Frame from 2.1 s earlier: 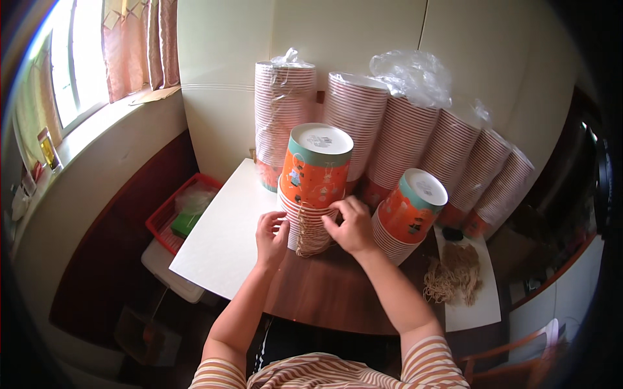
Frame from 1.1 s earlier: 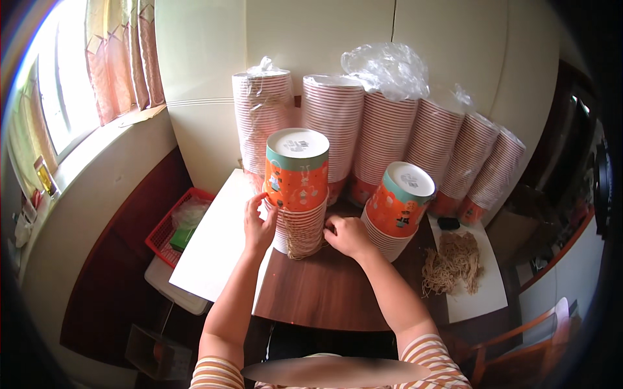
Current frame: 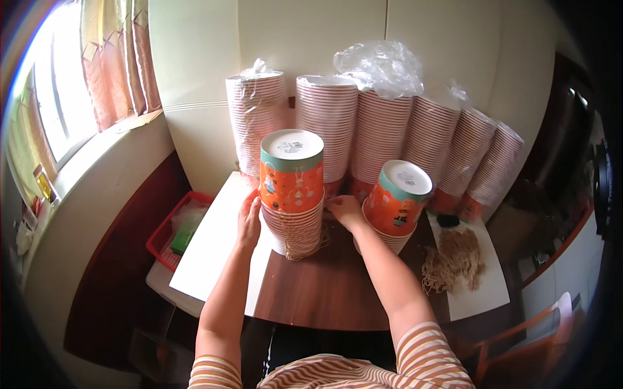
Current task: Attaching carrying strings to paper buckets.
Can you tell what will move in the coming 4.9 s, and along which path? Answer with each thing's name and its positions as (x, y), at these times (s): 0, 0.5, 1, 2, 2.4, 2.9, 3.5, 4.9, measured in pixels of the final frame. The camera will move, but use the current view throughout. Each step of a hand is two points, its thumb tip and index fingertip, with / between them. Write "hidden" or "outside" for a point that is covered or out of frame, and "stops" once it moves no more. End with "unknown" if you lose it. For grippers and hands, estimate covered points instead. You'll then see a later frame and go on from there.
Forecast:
orange paper bucket: (397, 197) (397, 197) (397, 197) (397, 197) (397, 197) (397, 197) (394, 195) (334, 296)
left hand: (257, 197)/(258, 187) (252, 197)/(254, 190) (247, 197)/(247, 191) (260, 208)/(261, 197) (268, 208)/(266, 198) (285, 256)/(278, 243) (312, 300)/(313, 293) (315, 266)/(318, 262)
right hand: (324, 200)/(327, 203) (318, 201)/(323, 208) (331, 209)/(333, 209) (311, 166)/(318, 144) (309, 165)/(315, 150) (345, 179)/(349, 160) (405, 189)/(412, 180) (416, 294)/(415, 292)

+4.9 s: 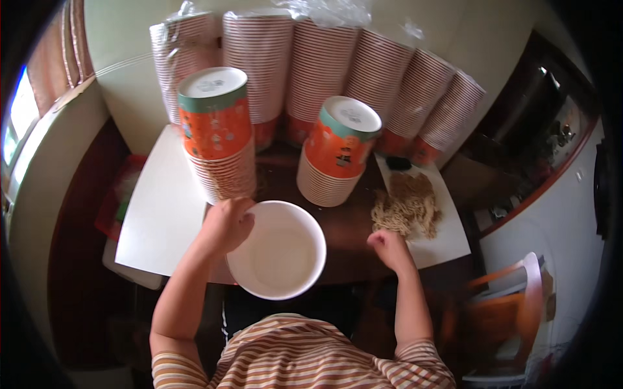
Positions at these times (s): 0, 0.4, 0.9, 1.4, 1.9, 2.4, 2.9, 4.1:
orange paper bucket: (276, 250) (292, 233) stops
tan twine string: hidden hidden (397, 231) (463, 149) (455, 141) (392, 176) (379, 177) (340, 249)
tan twine string: hidden hidden hidden (427, 186) (399, 186) (361, 213) (347, 219) (355, 216)
left hand: (252, 217)/(255, 211) (272, 199)/(274, 187) (258, 267)/(265, 260) (263, 288)/(269, 282) (263, 286)/(266, 285) (298, 251)/(301, 242) (388, 183)/(380, 180) (327, 246)/(327, 254)
right hand: (370, 243)/(369, 241) (389, 236)/(383, 234) (392, 230)/(394, 230) (492, 93)/(493, 98) (482, 58)/(479, 58) (409, 139)/(406, 141) (389, 158)/(386, 155) (345, 253)/(345, 247)

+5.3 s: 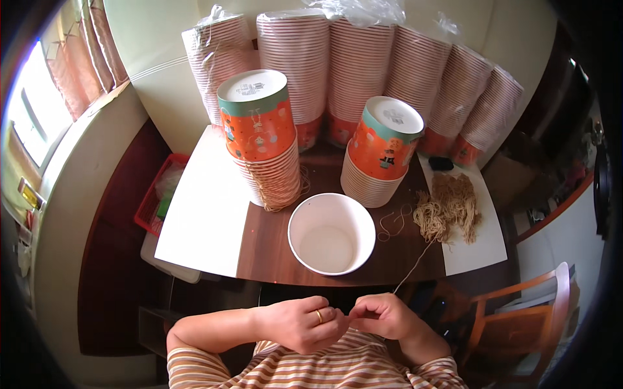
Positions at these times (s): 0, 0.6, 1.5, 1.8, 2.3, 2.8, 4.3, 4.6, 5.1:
tan twine string: (407, 275) (362, 274) (363, 283) (329, 242) (328, 272) (328, 277) (375, 279) (372, 285) (314, 234)
left hand: (331, 325)/(341, 318) (291, 201)/(295, 197) (307, 214)/(314, 212) (309, 244)/(312, 237) (321, 275)/(322, 268) (322, 282)/(322, 276) (301, 245)/(305, 234) (300, 239)/(305, 231) (305, 239)/(310, 231)
right hand: (350, 321)/(351, 319) (321, 208)/(324, 209) (320, 210)/(321, 212) (333, 241)/(333, 241) (337, 272)/(337, 268) (337, 278)/(336, 272) (325, 239)/(326, 242) (323, 235)/(325, 237) (319, 235)/(320, 236)

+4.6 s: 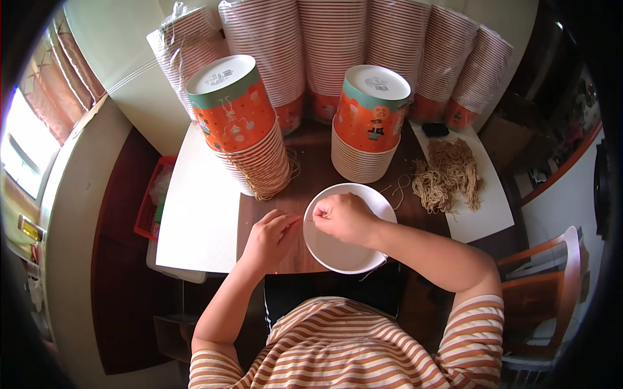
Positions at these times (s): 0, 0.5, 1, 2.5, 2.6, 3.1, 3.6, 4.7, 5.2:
orange paper bucket: (349, 231) (349, 231) (349, 231) (326, 211) (326, 212) (321, 209) (309, 207) (290, 209) (289, 210)
tan twine string: (375, 266) (308, 219) (308, 221) (317, 258) (317, 260) (312, 258) (308, 253) (304, 257) (301, 255)
left hand: (294, 226)/(298, 217) (298, 225)/(303, 216) (297, 230)/(299, 228) (312, 277)/(308, 270) (311, 272)/(309, 256) (306, 262)/(307, 259) (302, 258)/(305, 258) (302, 265)/(299, 261) (299, 266)/(298, 260)
right hand: (317, 219)/(319, 220) (313, 219)/(315, 220) (315, 227)/(314, 213) (320, 274)/(322, 269) (321, 275)/(323, 270) (319, 270)/(321, 267) (313, 257)/(312, 251) (313, 256)/(305, 256) (311, 259)/(304, 259)

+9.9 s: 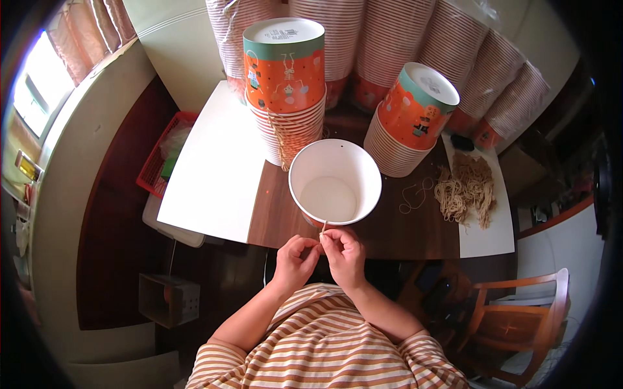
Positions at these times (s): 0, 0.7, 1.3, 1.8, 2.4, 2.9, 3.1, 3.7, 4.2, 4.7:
orange paper bucket: (335, 183) (333, 182) (333, 175) (332, 168) (332, 164) (379, 182) stops
tan twine string: (323, 231) (322, 231) (324, 237) (324, 231) (328, 231) (345, 248) (352, 255) (346, 255) (338, 269) (376, 239)
left hand: (318, 247)/(316, 245) (319, 250)/(316, 248) (319, 254)/(316, 252) (321, 247)/(316, 248) (327, 252)/(326, 249) (299, 279)/(305, 278) (319, 289)/(325, 286) (321, 256)/(331, 274) (320, 275)/(323, 288) (328, 260)/(332, 272)
right hand: (321, 237)/(323, 237) (319, 239)/(320, 238) (326, 218)/(324, 220) (327, 205)/(323, 211) (330, 202)/(333, 194) (416, 211)/(415, 190) (362, 271)/(367, 235) (357, 253)/(359, 252) (350, 288)/(350, 257) (336, 268)/(337, 261)

